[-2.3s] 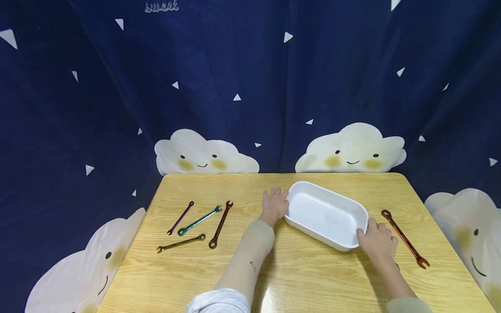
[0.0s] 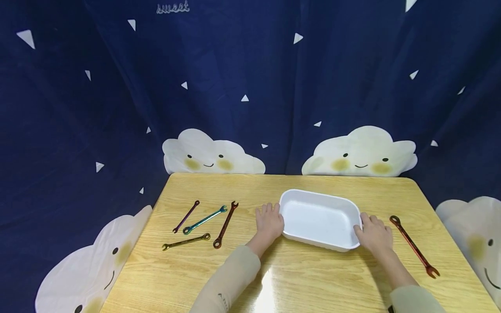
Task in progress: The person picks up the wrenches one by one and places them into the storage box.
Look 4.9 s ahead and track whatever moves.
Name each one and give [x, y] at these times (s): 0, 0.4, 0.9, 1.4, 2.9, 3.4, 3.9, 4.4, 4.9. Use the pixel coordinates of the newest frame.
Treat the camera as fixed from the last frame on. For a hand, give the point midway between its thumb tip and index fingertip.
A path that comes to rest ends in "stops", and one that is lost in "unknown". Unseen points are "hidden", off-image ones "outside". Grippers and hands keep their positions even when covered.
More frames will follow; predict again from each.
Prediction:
white plastic storage box: [320, 220] [317, 220] [313, 221] [310, 222] [302, 225] [299, 228] [295, 229] stops
left hand: [281, 208] [278, 213] [275, 214] [272, 217] [263, 222] [259, 223] [256, 226] stops
right hand: [360, 220] [356, 219] [352, 217] [348, 216] [340, 220] [336, 222] [333, 223] stops

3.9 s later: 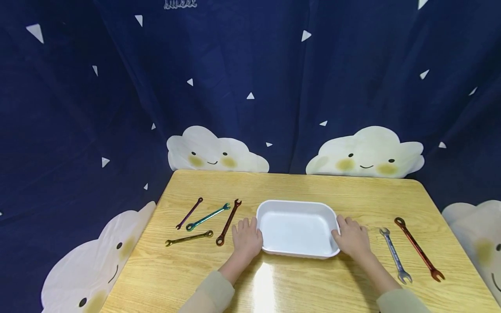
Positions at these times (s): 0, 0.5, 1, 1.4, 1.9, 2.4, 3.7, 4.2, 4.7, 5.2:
right hand: [337, 224] [337, 224] [337, 225] [336, 226] [336, 227] [336, 227] [355, 219] [368, 224] [378, 229] [384, 235]

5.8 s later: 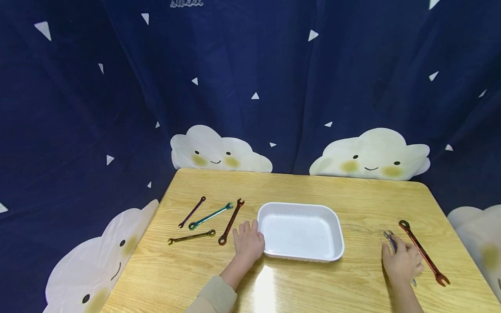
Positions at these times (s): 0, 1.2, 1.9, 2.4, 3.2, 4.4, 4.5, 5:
silver open-end wrench: [398, 257] [399, 258] [399, 257] [399, 257] [398, 257] [386, 241] [385, 239] [375, 232]
right hand: [393, 240] [396, 242] [397, 243] [395, 242] [394, 240] [380, 225] [378, 224] [367, 216]

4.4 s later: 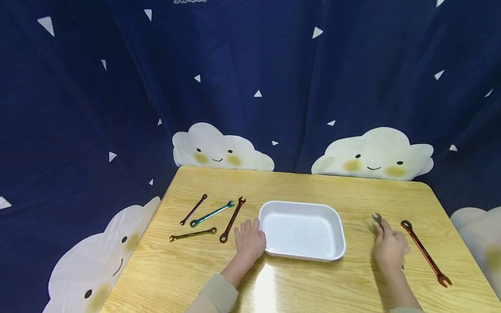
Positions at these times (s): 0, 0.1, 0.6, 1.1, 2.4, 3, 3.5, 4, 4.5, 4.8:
silver open-end wrench: [388, 241] [387, 239] [378, 232] [365, 227] [334, 223] [320, 223] [313, 223] [307, 224] [303, 223] [301, 222]
right hand: [382, 225] [380, 223] [369, 216] [356, 212] [321, 212] [307, 214] [299, 215] [294, 217] [290, 217] [288, 217]

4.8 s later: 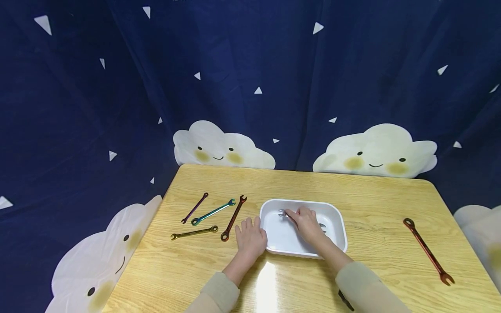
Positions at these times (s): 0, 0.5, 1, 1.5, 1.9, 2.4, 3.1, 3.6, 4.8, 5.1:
right hand: [289, 215] [288, 217] [288, 218] [288, 219] [288, 219] [287, 219] [289, 219] [292, 216] [322, 204] [331, 203]

